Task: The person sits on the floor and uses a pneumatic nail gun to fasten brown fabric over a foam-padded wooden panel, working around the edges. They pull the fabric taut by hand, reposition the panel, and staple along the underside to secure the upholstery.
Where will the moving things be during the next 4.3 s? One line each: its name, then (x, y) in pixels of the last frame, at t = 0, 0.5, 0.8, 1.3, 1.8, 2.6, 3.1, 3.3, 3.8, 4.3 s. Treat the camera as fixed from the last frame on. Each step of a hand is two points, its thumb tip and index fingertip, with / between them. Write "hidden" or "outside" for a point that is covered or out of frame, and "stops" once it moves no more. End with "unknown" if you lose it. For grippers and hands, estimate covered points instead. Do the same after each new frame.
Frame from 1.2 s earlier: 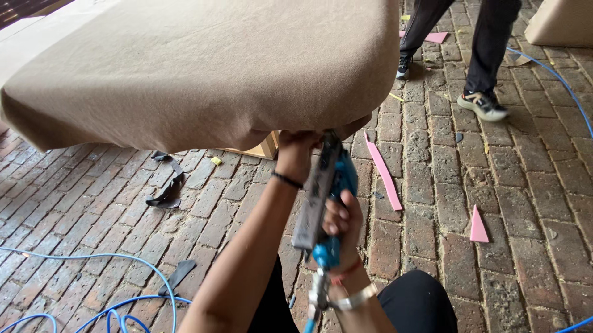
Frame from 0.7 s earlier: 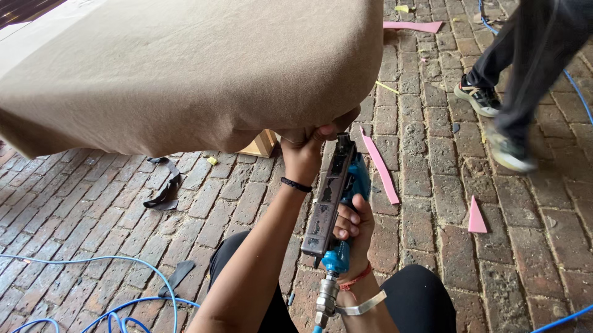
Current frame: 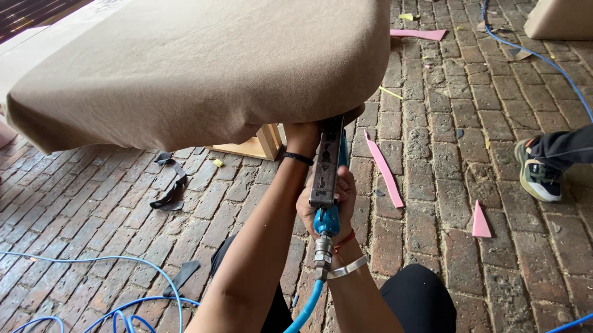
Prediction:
blue pneumatic staple gun: (328, 176) (363, 166) (333, 36) (265, 1) (265, 1) (265, 1) (265, 1) (265, 1) (314, 11) (253, 216)
brown upholstery fabric: (218, 67) (198, 55) (198, 55) (198, 55) (219, 56) (205, 67) (196, 53) (188, 47) (188, 60) (202, 69)
left hand: (316, 96)/(311, 89) (338, 226)/(334, 203) outside/(287, 319) (260, 81)/(284, 50) (269, 125)/(314, 91) (266, 145)/(286, 70) (256, 111)/(262, 74) (257, 102)/(261, 69) (267, 103)/(263, 68) (261, 118)/(265, 69)
right hand: (343, 166)/(347, 188) (391, 175)/(370, 150) (341, 10)/(331, 31) outside (282, 173)/(283, 156) (289, 160)/(295, 147) (345, 158)/(347, 145) (389, 28)/(389, 46) (356, 4)/outside (300, 210)/(268, 195)

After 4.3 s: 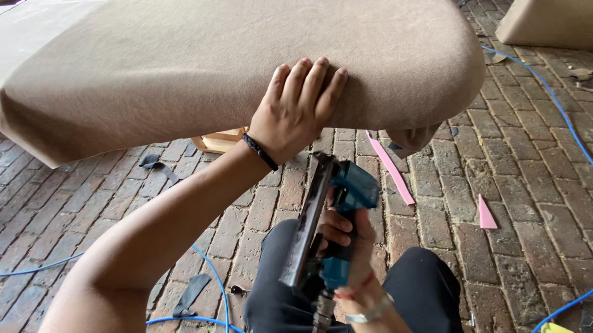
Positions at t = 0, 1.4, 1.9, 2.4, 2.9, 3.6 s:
blue pneumatic staple gun: (332, 220) (367, 210) (358, 187) (366, 206) outside outside
brown upholstery fabric: (241, 65) (248, 64) (247, 62) (251, 52) (233, 30) (233, 30)
left hand: (322, 118)/(340, 68) (356, 129)/(349, 125) (356, 102)/(344, 86) (342, 108)/(344, 113) (238, 146)/(243, 137) (214, 141)/(213, 132)
right hand: (367, 211)/(332, 197) (384, 215)/(382, 233) (372, 183)/(362, 167) (392, 203)/(367, 188) outside outside/(329, 3)

